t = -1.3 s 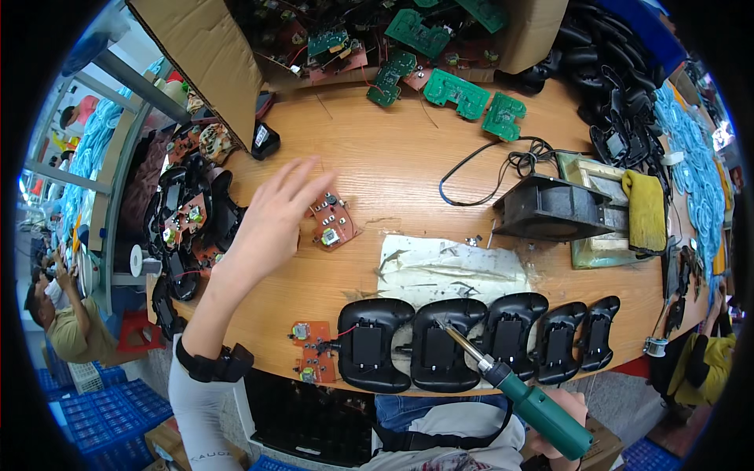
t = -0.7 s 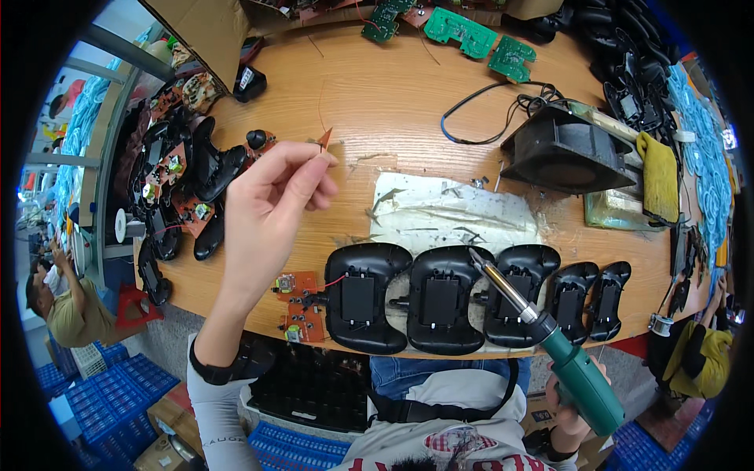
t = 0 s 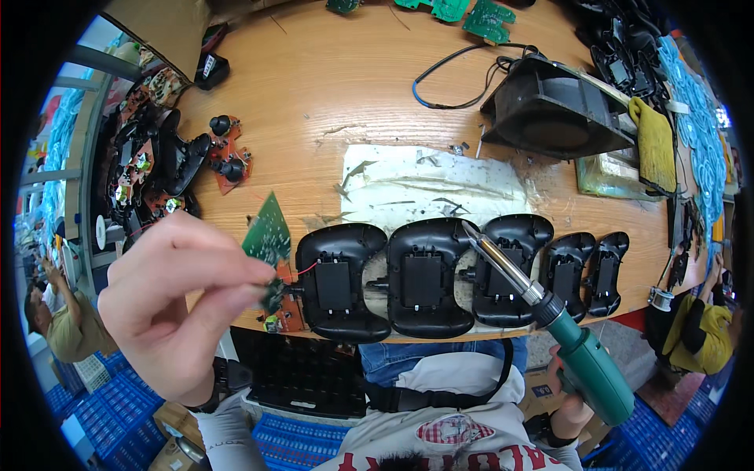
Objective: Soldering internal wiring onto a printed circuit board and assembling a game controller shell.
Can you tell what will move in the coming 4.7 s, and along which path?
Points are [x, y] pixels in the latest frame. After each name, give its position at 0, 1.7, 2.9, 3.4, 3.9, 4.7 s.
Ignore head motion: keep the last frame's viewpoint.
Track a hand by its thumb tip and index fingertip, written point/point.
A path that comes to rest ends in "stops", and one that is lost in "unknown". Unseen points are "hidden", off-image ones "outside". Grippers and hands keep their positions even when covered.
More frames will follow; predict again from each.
green soldering gun: [570, 334] [536, 365] [540, 363] [539, 365] [567, 339] [563, 313]
orange and green circuit board: [270, 250] hidden [341, 261] hidden hidden [359, 258]
right hand: [553, 405]/[556, 353] [548, 414]/[559, 375] [565, 421]/[570, 378] [564, 417]/[568, 380] [587, 381]/[591, 355] [588, 378]/[571, 351]

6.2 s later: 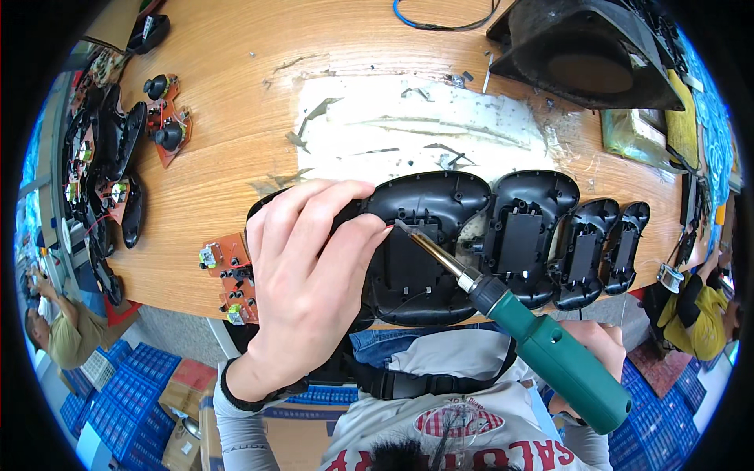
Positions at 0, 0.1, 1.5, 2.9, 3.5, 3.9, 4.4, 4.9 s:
green soldering gun: [524, 325] [524, 325] [516, 338] [577, 318] [580, 315] [590, 317] [595, 292] [616, 300]
orange and green circuit board: hidden hidden hidden hidden outside outside [426, 238] [466, 255]
right hand: [542, 405]/[544, 347] [537, 393]/[544, 342] [531, 391]/[544, 347] [592, 397]/[584, 343] [587, 382]/[586, 332] [606, 381]/[591, 338] [571, 362]/[587, 325] [590, 367]/[595, 327]

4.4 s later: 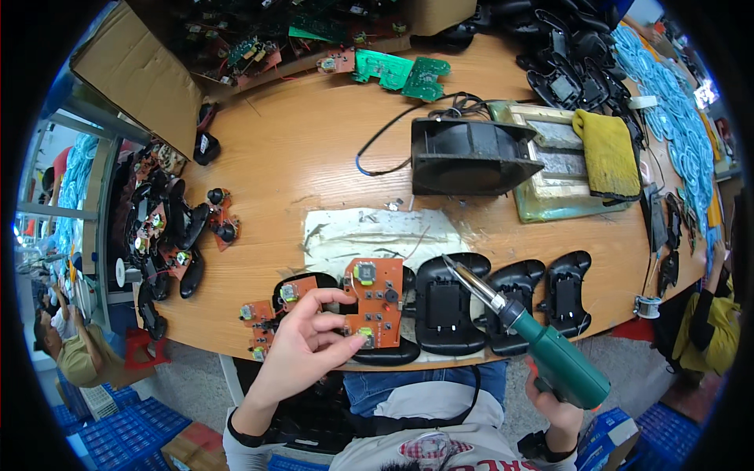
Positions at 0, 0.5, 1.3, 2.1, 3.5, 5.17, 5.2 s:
green soldering gun: [537, 337] [559, 339] [569, 343] [562, 349] [543, 379] [540, 386] [539, 385]
orange and green circuit board: [375, 303] [401, 313] [421, 274] [395, 286] [370, 302] stops
left hand: [360, 342]/[347, 301] [414, 342]/[412, 327] [431, 288]/[417, 256] [393, 309]/[393, 308] [432, 343]/[438, 334] stops
right hand: [526, 399]/[533, 364] [541, 399]/[545, 366] [555, 399]/[558, 357] [551, 403]/[552, 362] [550, 398]/[554, 387] [548, 412]/[561, 393] [554, 405]/[560, 393]

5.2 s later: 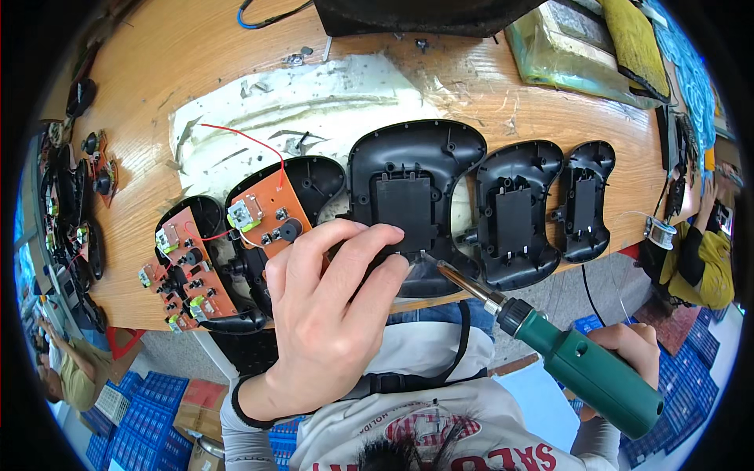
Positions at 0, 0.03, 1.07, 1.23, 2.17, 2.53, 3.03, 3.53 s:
green soldering gun: [554, 343] [553, 343] [577, 320] [573, 316] [594, 280] [569, 278] [541, 274] [536, 274]
orange and green circuit board: [273, 223] [273, 223] [274, 225] [273, 226] [296, 256] [300, 216] [306, 213] hidden
left hand: [378, 280]/[386, 270] [378, 280]/[387, 269] [379, 284]/[385, 271] [378, 284]/[386, 271] [305, 183]/[305, 149] [352, 209]/[357, 187] [354, 203]/[355, 186] [355, 198]/[355, 183]
right hand: [568, 390]/[580, 352] [577, 382]/[580, 354] [578, 401]/[591, 336] [595, 393]/[592, 333] [580, 382]/[589, 310] [599, 363]/[581, 320] [538, 352]/[568, 293] [551, 327]/[570, 309]

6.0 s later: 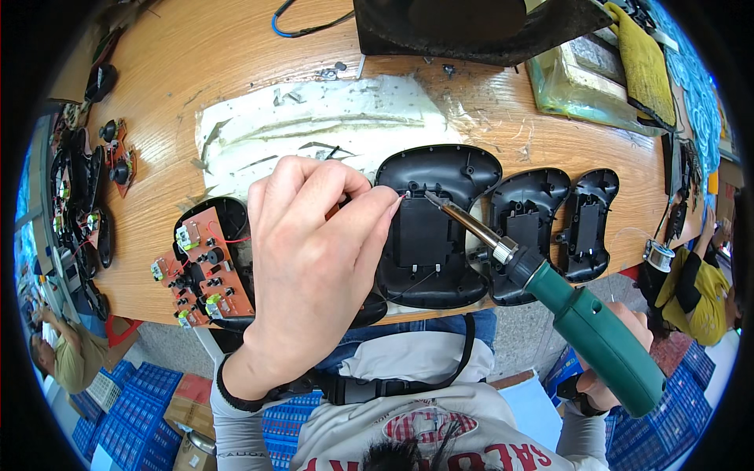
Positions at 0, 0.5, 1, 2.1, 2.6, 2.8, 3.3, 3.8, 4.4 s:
green soldering gun: [563, 301] [566, 300] [566, 299] [618, 316] [615, 310] [614, 313] [610, 310] [608, 304] [634, 290]
right hand: [574, 381]/[579, 334] [580, 381]/[579, 331] [576, 376]/[577, 329] [621, 384]/[569, 337] [619, 379]/[565, 334] [618, 385]/[562, 334] [617, 381]/[559, 339] [613, 381]/[557, 328] [638, 361]/[587, 321]

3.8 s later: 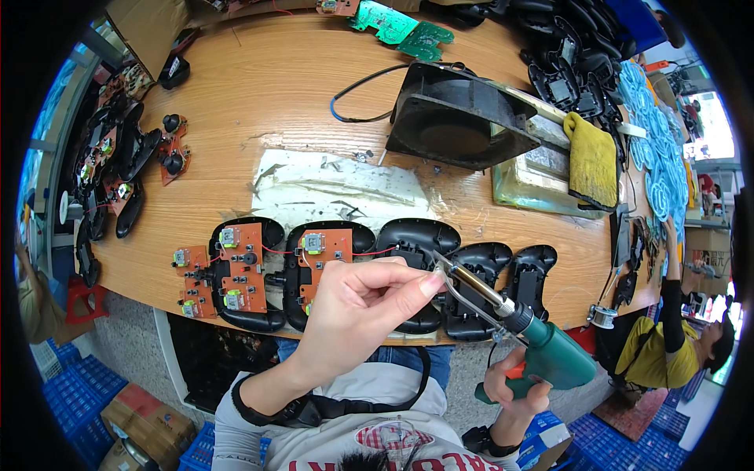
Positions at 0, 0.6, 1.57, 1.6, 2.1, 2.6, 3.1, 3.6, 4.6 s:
green soldering gun: [540, 336] [562, 326] [607, 322] [607, 321] [602, 326] [604, 333] [604, 335] [552, 374] [534, 372]
orange and green circuit board: [385, 21] [385, 21] [258, 34] [247, 64] [430, 289] [426, 267] [441, 254] [419, 265] [411, 264]
left hand: [433, 286]/[440, 283] [341, 241]/[349, 208] [247, 32]/[257, 18] [235, 54]/[246, 34] [413, 293]/[422, 243] [395, 279]/[399, 263] [451, 296]/[462, 284] [456, 322]/[464, 312] [449, 326]/[462, 316]
right hand: [550, 394]/[499, 357] [572, 379]/[524, 352] [603, 353]/[580, 332] [603, 353]/[578, 332] [596, 361]/[567, 339] [600, 370]/[568, 345] [597, 370]/[567, 344] [575, 412]/[542, 384] [564, 412]/[545, 378]

